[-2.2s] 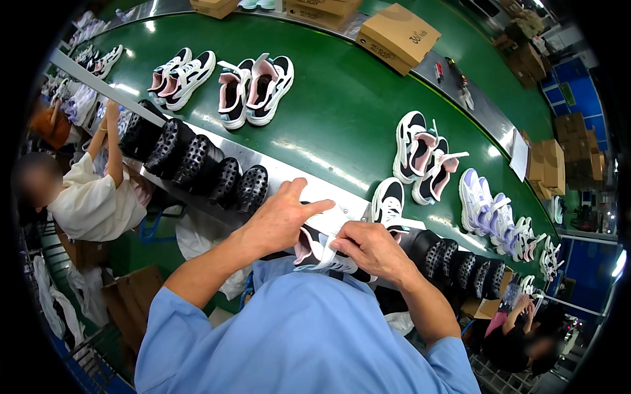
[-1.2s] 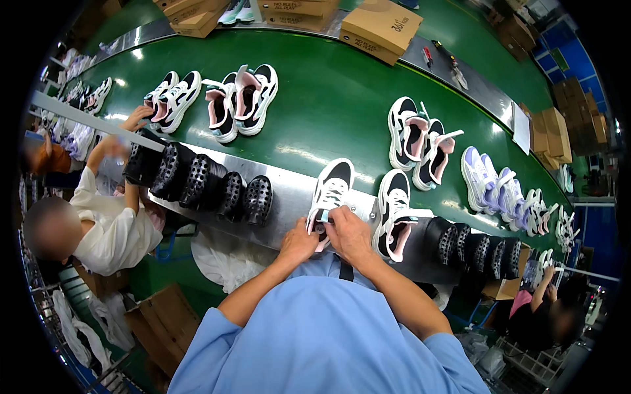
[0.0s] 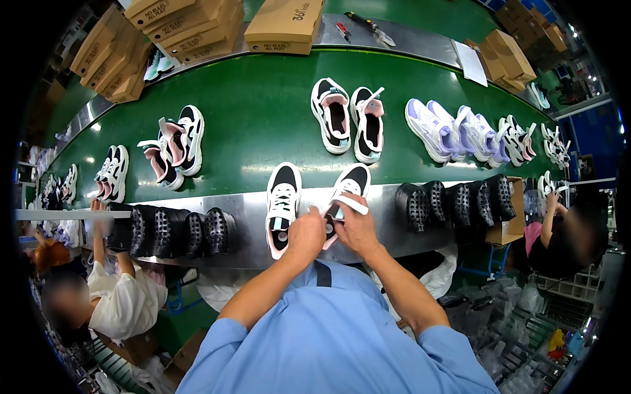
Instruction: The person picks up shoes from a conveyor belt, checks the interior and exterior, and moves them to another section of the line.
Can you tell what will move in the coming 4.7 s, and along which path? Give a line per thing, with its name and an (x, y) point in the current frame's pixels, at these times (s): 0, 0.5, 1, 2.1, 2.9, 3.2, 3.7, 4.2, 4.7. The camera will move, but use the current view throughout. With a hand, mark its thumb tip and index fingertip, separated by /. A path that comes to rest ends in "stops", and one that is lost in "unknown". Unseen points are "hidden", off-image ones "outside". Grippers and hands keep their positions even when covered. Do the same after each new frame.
black and white sneaker with pink lining: (283, 209) (283, 209) (283, 209) (283, 209) (283, 209) (283, 209) (283, 209) (296, 203) (303, 200)
left hand: (324, 220)/(315, 222) (332, 214)/(323, 223) (330, 221)/(317, 224) (324, 220)/(323, 227) (332, 224)/(332, 217) (321, 224)/(317, 219) (328, 229)/(322, 232) (302, 239)/(299, 234) (332, 224)/(332, 221)
right hand: (337, 224)/(336, 209) (326, 229)/(331, 235) (328, 234)/(331, 235) (341, 221)/(342, 227) (335, 236)/(347, 228) (334, 234)/(343, 224) (337, 225)/(331, 221) (335, 231)/(344, 214) (342, 228)/(347, 215)

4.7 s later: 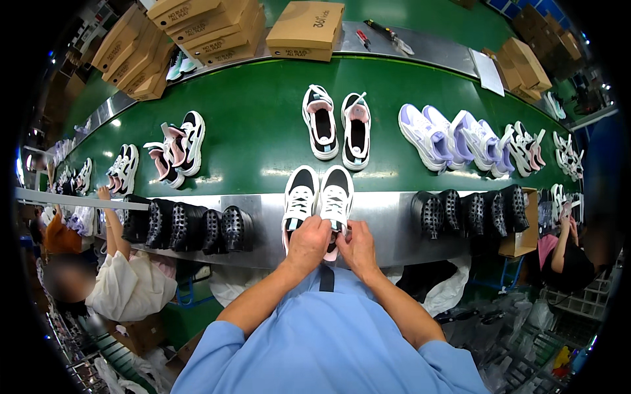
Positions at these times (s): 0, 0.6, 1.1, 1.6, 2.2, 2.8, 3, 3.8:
black and white sneaker with pink lining: (300, 205) (305, 208) (253, 151) (225, 143) stops
black and white sneaker with pink lining: (335, 207) (338, 211) (287, 156) (253, 142) stops
black and white sneaker with pink lining: (319, 121) (319, 121) (319, 121) (325, 118) (317, 146) (320, 206) (317, 211) (317, 211)
black and white sneaker with pink lining: (356, 130) (356, 130) (356, 130) (356, 130) (347, 158) (351, 206) (348, 207) (354, 205)
black perforated plastic shoe insert: hidden hidden hidden hidden hidden (494, 216) (501, 216) (364, 224)
left hand: (327, 231)/(327, 227) (327, 259)/(330, 243) (274, 188)/(277, 181) (329, 176)/(338, 151) (344, 186)/(334, 176) (335, 197)/(331, 180) (333, 198)/(327, 193) (354, 207)/(353, 202)
right hand: (340, 235)/(346, 223) (346, 237)/(348, 224) (374, 231)/(376, 223) (376, 255)/(378, 251) (399, 256)/(401, 251) (490, 230)/(505, 231) (494, 232)/(505, 238) (365, 236)/(379, 238)

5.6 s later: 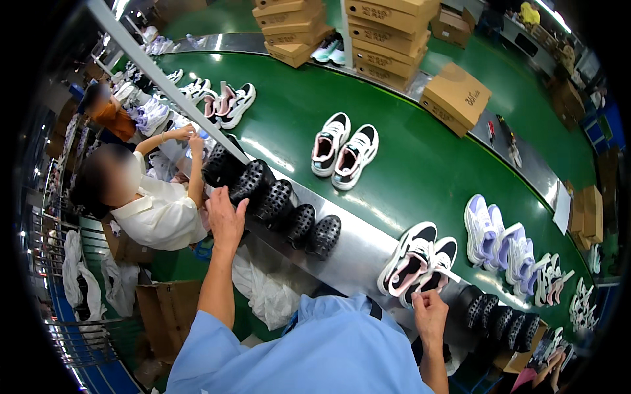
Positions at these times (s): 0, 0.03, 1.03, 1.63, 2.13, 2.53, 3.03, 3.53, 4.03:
black and white sneaker with pink lining: (407, 258) (407, 258) (407, 258) (421, 259) (415, 270) (416, 269) (414, 262) (410, 260) (413, 256)
black and white sneaker with pink lining: (434, 270) (434, 270) (453, 274) stops
black perforated plastic shoe insert: (251, 181) (251, 181) (398, 299) (417, 278) (414, 286) (411, 281) hidden hidden hidden
left hand: (243, 199)/(227, 186) (240, 198)/(224, 185) (410, 272)/(410, 268) (407, 254)/(409, 252) (412, 270)/(409, 270) (401, 280)/(414, 249) (386, 270)/(394, 252) (383, 262)/(391, 253) (395, 269)/(405, 254)
right hand: (415, 295)/(420, 299) (411, 293)/(416, 297) (386, 311)/(409, 311) (411, 290)/(422, 293) (410, 295)/(420, 294) (404, 290)/(421, 287) (398, 271)/(409, 278) (407, 273)/(412, 258) (416, 262)/(417, 261)

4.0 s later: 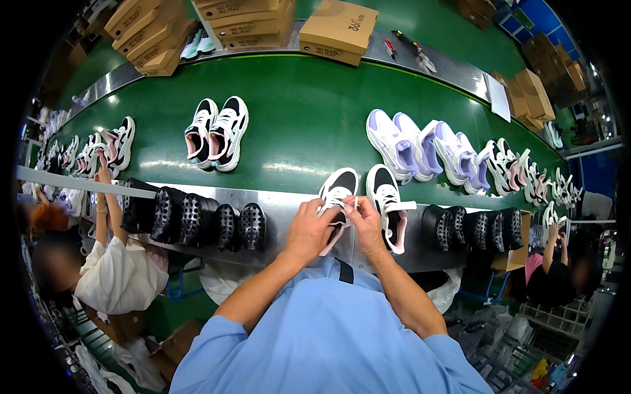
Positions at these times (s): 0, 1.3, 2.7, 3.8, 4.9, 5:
black and white sneaker with pink lining: (335, 207) (342, 216) (323, 217) (317, 212) stops
black and white sneaker with pink lining: (387, 208) (387, 208) (387, 208) (385, 217) (392, 220) (392, 220)
left hand: (328, 225)/(331, 206) (289, 225)/(315, 192) (303, 250)/(297, 231) (355, 221)/(349, 218) (379, 234)/(364, 239) (376, 232)/(363, 240)
right hand: (345, 209)/(347, 207) (354, 243)/(355, 237) (318, 243)/(320, 231) (379, 230)/(377, 220) (360, 244)/(366, 246) (360, 244)/(365, 246)

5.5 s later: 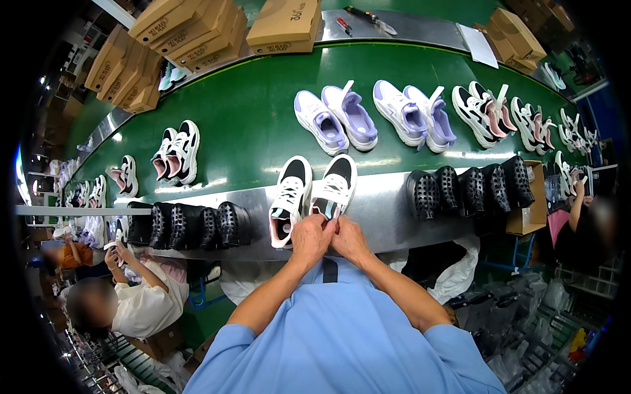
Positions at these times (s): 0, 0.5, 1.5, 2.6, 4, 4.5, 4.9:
black and white sneaker with pink lining: (290, 200) (290, 200) (290, 200) (300, 198) (262, 159) (242, 132) (242, 132)
black and white sneaker with pink lining: (333, 194) (334, 200) (336, 198) (332, 192) (297, 145) (271, 129) (271, 129)
white and lavender sneaker: (320, 123) (320, 123) (320, 123) (320, 123) (320, 123) (320, 116) (327, 151)
white and lavender sneaker: (350, 118) (350, 118) (350, 118) (350, 118) (350, 118) (351, 115) (361, 134)
left hand: (336, 221)/(324, 227) (330, 221)/(322, 229) (324, 217)/(323, 211) (315, 248)/(319, 239) (295, 187)/(284, 184) (342, 153)/(342, 136) (328, 145)/(328, 141)
right hand: (330, 224)/(337, 226) (327, 192)/(331, 202) (343, 227)/(351, 223) (343, 217)/(353, 214) (374, 149)/(375, 124) (361, 143)/(365, 135) (368, 146)/(377, 141)

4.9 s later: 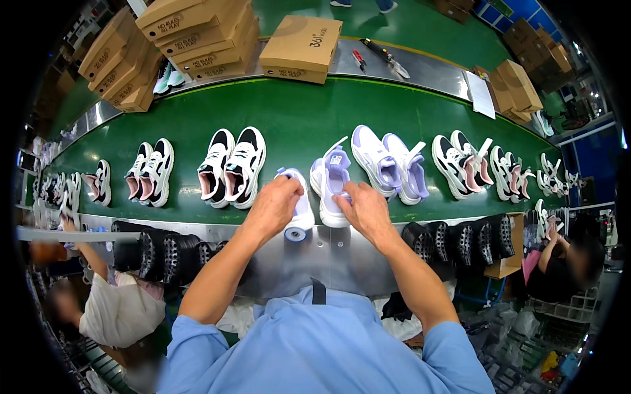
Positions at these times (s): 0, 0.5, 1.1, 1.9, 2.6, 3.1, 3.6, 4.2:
white and lavender sneaker: (294, 203) (287, 245) stops
white and lavender sneaker: (331, 187) (332, 238) (337, 245) (345, 250) (346, 247) (350, 250) (346, 245) (345, 243)
black perforated plastic shoe insert: hidden (466, 244) (468, 245) (354, 261) hidden hidden hidden hidden
left hand: (296, 196)/(297, 192) (334, 237)/(328, 226) (338, 233)/(327, 235) (352, 252)/(349, 230) (334, 256)/(328, 248) (337, 263)/(331, 253) (345, 272)/(345, 265) (339, 266)/(327, 269)
right hand: (337, 199)/(347, 194) (336, 276)/(344, 269) (463, 260)/(473, 266) (355, 273)/(367, 260) (352, 255)/(351, 243) (355, 261)/(366, 253) (349, 263)/(355, 267) (332, 271)/(336, 268)

